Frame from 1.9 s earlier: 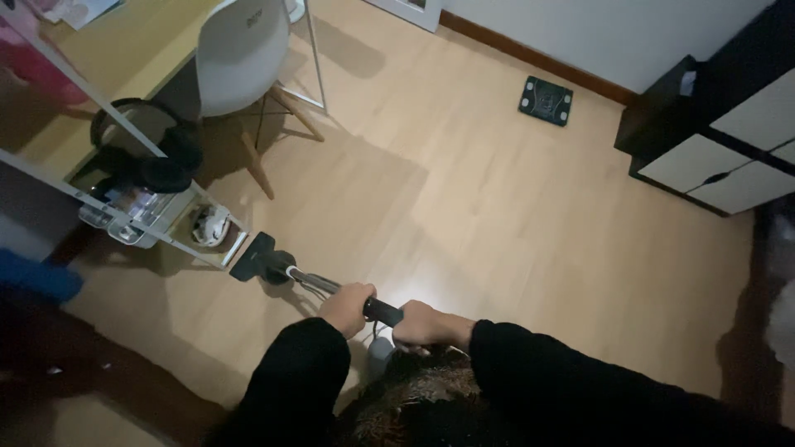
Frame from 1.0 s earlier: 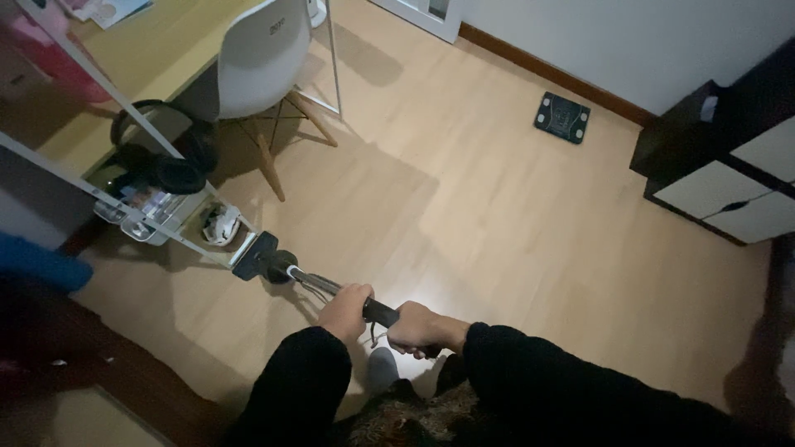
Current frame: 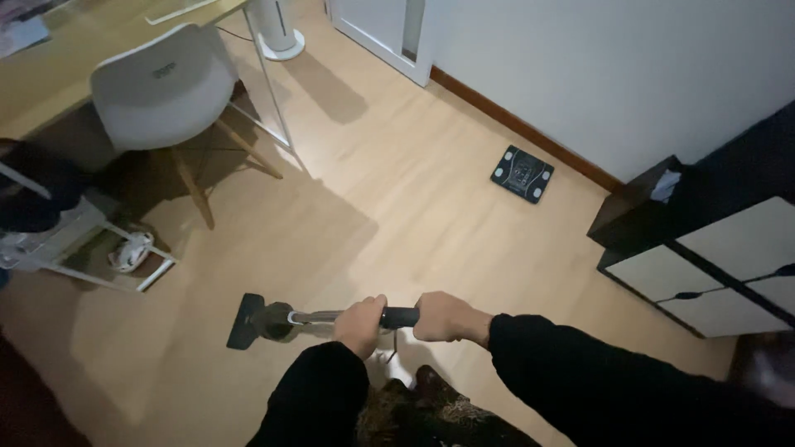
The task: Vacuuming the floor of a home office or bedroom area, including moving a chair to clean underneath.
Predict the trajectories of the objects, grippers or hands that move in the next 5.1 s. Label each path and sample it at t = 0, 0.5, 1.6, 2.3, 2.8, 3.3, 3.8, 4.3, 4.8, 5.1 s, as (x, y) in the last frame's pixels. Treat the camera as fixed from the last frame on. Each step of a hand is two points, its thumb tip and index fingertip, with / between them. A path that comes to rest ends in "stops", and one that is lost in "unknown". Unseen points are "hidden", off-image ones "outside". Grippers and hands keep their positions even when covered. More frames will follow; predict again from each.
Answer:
gray corded stick vacuum cleaner: (308, 318) (285, 283) (321, 156) (393, 66) (332, 94) (249, 141) (234, 149) (290, 80) (336, 27) (332, 30)
left hand: (376, 321)/(378, 313) (343, 279)/(346, 271) (353, 141)/(350, 134) (420, 51)/(414, 46) (362, 84)/(357, 77) (286, 133)/(275, 132) (268, 156)/(255, 153) (314, 80)/(307, 77) (364, 14)/(353, 11) (365, 8)/(351, 5)
right hand: (428, 328)/(431, 333) (376, 283)/(395, 277) (387, 108)/(387, 110) (451, 18)/(447, 22) (392, 52)/(388, 54) (302, 94)/(306, 94) (284, 97)/(285, 97) (335, 32)/(334, 33) outside outside

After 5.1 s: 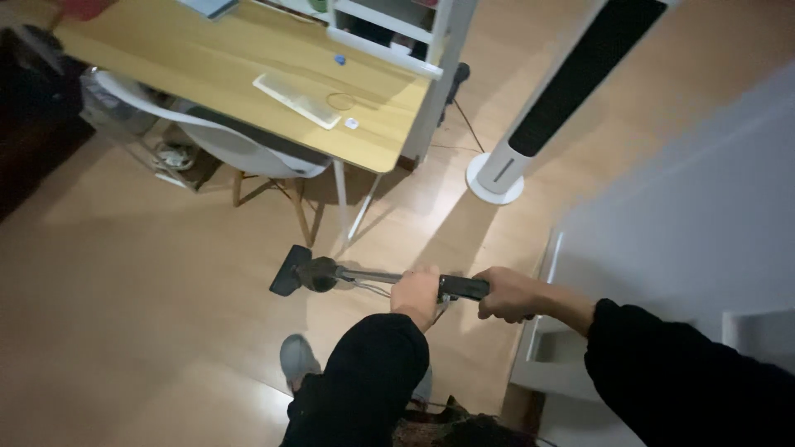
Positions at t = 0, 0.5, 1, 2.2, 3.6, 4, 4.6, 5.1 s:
gray corded stick vacuum cleaner: (354, 276) (199, 235) (79, 203) (331, 311) (42, 267) (63, 282) (221, 339) (195, 337)
left hand: (440, 303)/(432, 281) (279, 258)/(278, 243) (151, 235)/(148, 219) (419, 337)/(409, 325) (138, 294)/(126, 275) (153, 303)/(149, 290) (316, 353)/(324, 341) (299, 357)/(304, 348)
right hand: (483, 315)/(480, 306) (310, 266)/(309, 263) (159, 246)/(163, 243) (459, 354)/(462, 353) (102, 308)/(115, 310) (121, 320)/(152, 300) (327, 378)/(342, 345) (308, 381)/(325, 353)

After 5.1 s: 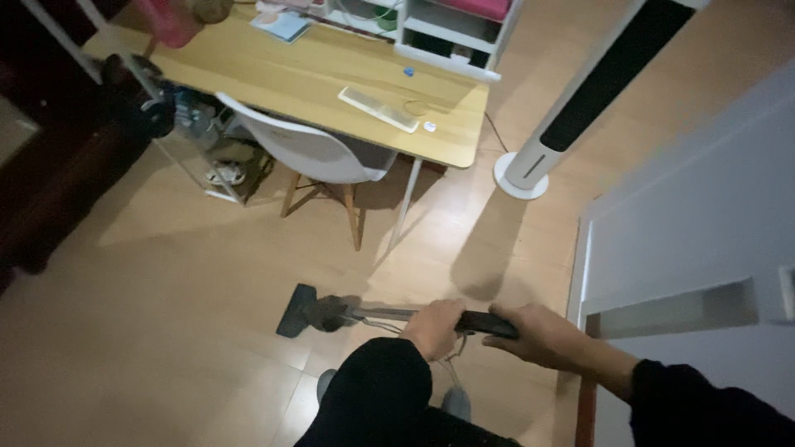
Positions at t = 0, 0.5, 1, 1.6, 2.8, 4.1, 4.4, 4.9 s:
gray corded stick vacuum cleaner: (363, 314) (238, 279) (198, 272) (338, 302) (184, 291) (405, 379) (417, 389) (269, 361)
left hand: (454, 330)/(456, 323) (314, 300)/(315, 292) (258, 291)/(261, 283) (431, 322)/(425, 314) (267, 303)/(262, 294) (509, 412)/(495, 389) (528, 419)/(513, 399) (361, 375)/(363, 355)
right hand: (488, 343)/(492, 320) (338, 309)/(333, 297) (280, 309)/(275, 289) (476, 326)/(460, 321) (290, 308)/(283, 297) (570, 428)/(548, 407) (600, 443)/(576, 425) (408, 388)/(397, 379)

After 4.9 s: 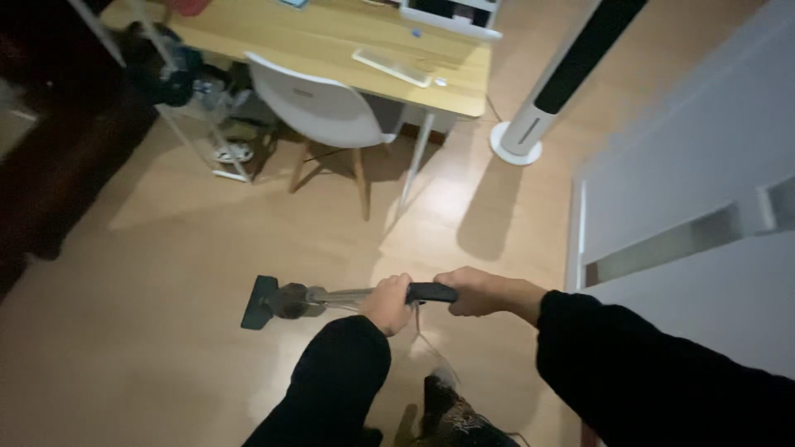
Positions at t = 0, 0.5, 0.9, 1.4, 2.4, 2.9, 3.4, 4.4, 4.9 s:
gray corded stick vacuum cleaner: (325, 298) (189, 290) (217, 307) (372, 351) (249, 338) (164, 328) (264, 372) (377, 426) (165, 406)
left hand: (407, 307)/(407, 289) (261, 308)/(260, 295) (290, 326)/(289, 311) (476, 382)/(464, 360) (343, 337)/(335, 322) (236, 343)/(236, 326) (339, 402)/(336, 379) (481, 428)/(471, 403) (260, 409)/(252, 388)
right hand: (456, 307)/(445, 301) (277, 320)/(276, 307) (319, 334)/(315, 321) (525, 394)/(510, 372) (381, 346)/(371, 338) (261, 357)/(260, 341) (371, 415)/(370, 398) outside/(542, 438) (278, 432)/(279, 421)

